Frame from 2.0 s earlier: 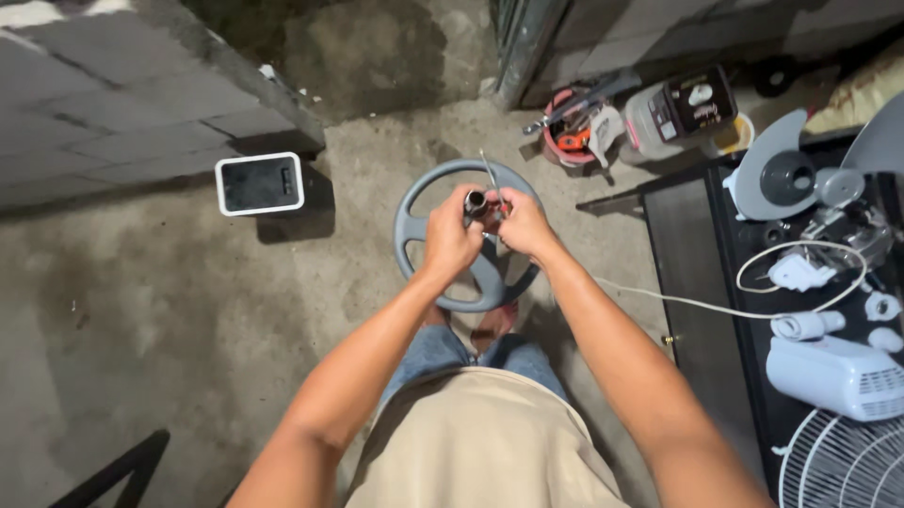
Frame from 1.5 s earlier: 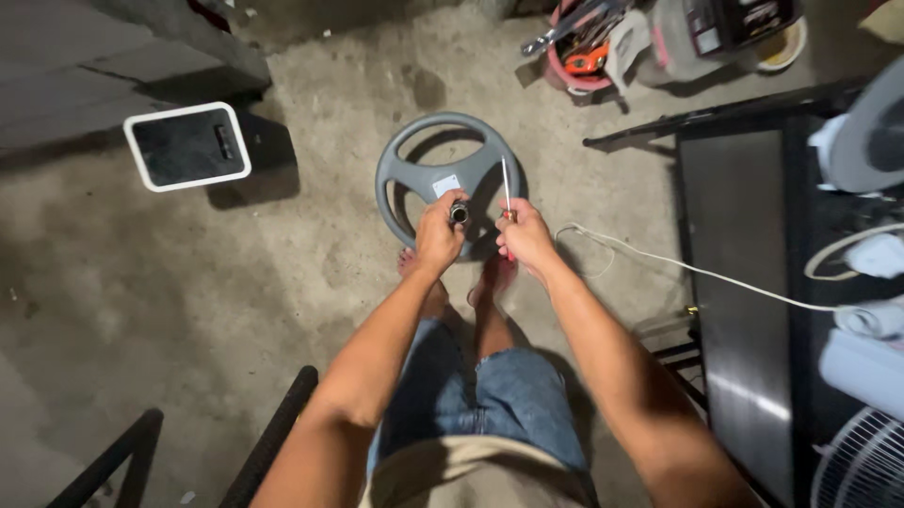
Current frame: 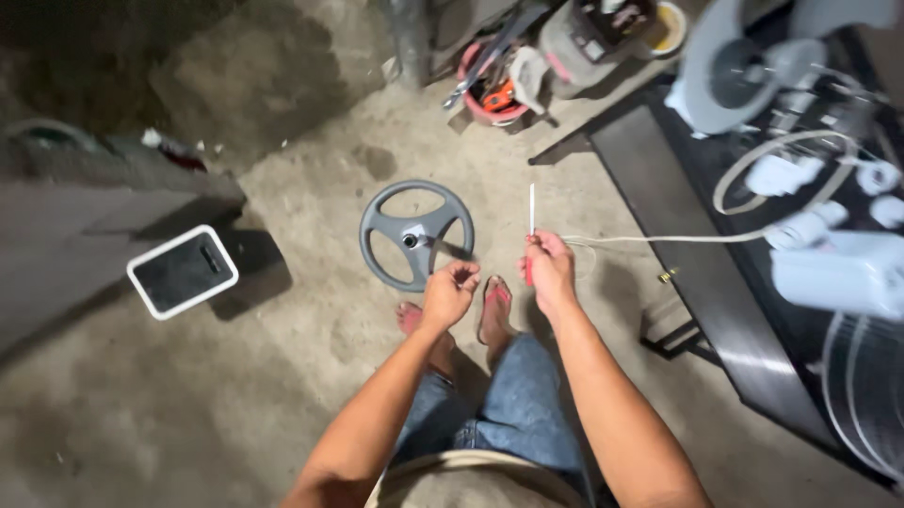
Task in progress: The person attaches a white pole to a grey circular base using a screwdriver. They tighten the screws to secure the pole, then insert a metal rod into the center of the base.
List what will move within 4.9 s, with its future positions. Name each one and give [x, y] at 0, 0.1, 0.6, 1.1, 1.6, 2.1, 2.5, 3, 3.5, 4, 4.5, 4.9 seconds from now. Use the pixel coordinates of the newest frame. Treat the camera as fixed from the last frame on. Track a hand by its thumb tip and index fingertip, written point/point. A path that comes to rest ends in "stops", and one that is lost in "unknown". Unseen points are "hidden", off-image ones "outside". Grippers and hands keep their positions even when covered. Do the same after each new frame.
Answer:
red-handled screwdriver: [533, 234] [565, 231] [706, 245] [699, 225] [693, 228] hidden hidden hidden hidden [724, 236] stops
dark grey round base cover: [740, 73] [740, 73] [740, 73] [740, 73] [740, 73] [740, 73] [726, 89] [715, 102] [732, 95] [515, 173] [409, 266] [396, 269]
left hand: [475, 275]/[473, 268] [493, 282]/[491, 276] [584, 269]/[581, 264] [650, 228]/[647, 218] [706, 197]/[717, 157] [724, 143]/[734, 111] [718, 112]/[741, 54] [699, 125]/[716, 83] [723, 131]/[721, 105] [537, 197]/[520, 186] [419, 290]/[378, 245] [404, 291]/[378, 258]
right hand: [528, 241]/[527, 233] [559, 244]/[560, 231] [714, 233]/[731, 236] [695, 227]/[723, 214] [685, 230]/[706, 220] [717, 218]/[735, 213] [726, 217]/[740, 213] [743, 204]/[752, 200] [741, 172]/[752, 165] [535, 193]/[548, 148] [427, 287]/[414, 236] [412, 287]/[402, 252]

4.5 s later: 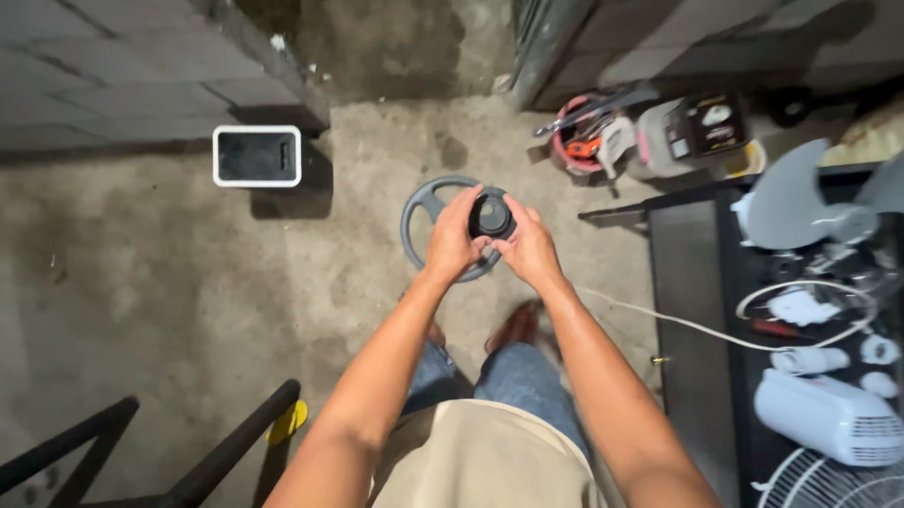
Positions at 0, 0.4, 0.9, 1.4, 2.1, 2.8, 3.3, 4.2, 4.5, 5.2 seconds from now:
dark grey round base cover: [492, 216] [463, 221] [462, 234] stops
small dark grey locking collar: [777, 257] [777, 257] [777, 257] [777, 257] [777, 257] [777, 257] [777, 257] [777, 257] [777, 257] [746, 279]
left hand: [488, 241]/[477, 186] [459, 244]/[451, 204] [459, 250]/[453, 220] [458, 246]/[458, 222] [464, 248]/[460, 231] [459, 261]/[459, 240] [496, 276]/[493, 255] [628, 318]/[631, 293] [652, 313]/[652, 288] [643, 283]/[639, 263]
right hand: [493, 244]/[506, 194] [466, 244]/[473, 209] [465, 251]/[469, 224] [472, 249]/[471, 226] [472, 249]/[472, 233] [477, 251]/[480, 234] [499, 272]/[513, 252] [686, 308]/[710, 298] [723, 294]/[758, 274] [729, 286]/[766, 267]

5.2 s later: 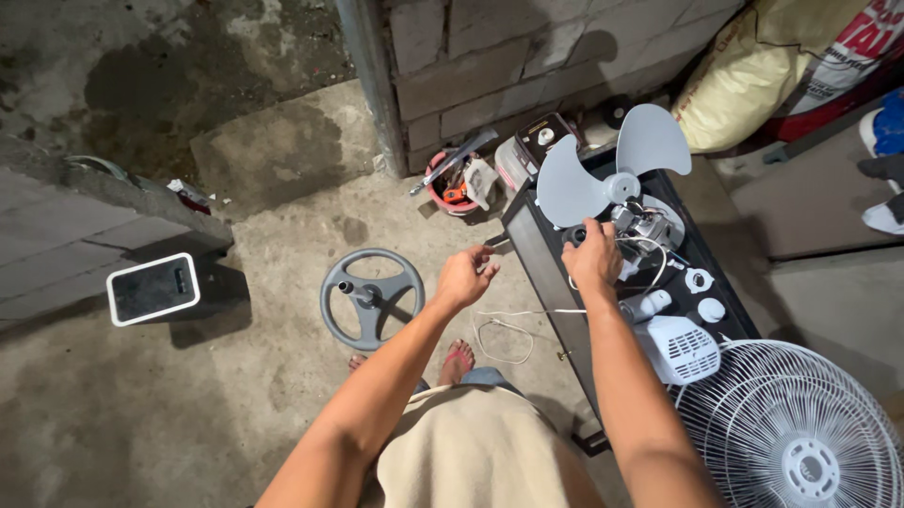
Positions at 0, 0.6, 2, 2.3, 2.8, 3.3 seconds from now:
small dark grey locking collar: [576, 236] [489, 235] [371, 282] [375, 281] [375, 286] [372, 265]
left hand: [497, 266]/[491, 251] [450, 263]/[443, 247] [372, 298]/[364, 284] [371, 296]/[370, 292] [357, 280]/[348, 273] [357, 285]/[346, 272]
right hand: [567, 245]/[585, 220] [481, 244]/[492, 215] [369, 291]/[361, 273] [375, 289]/[366, 274] [373, 293]/[365, 268] [354, 281]/[366, 252]

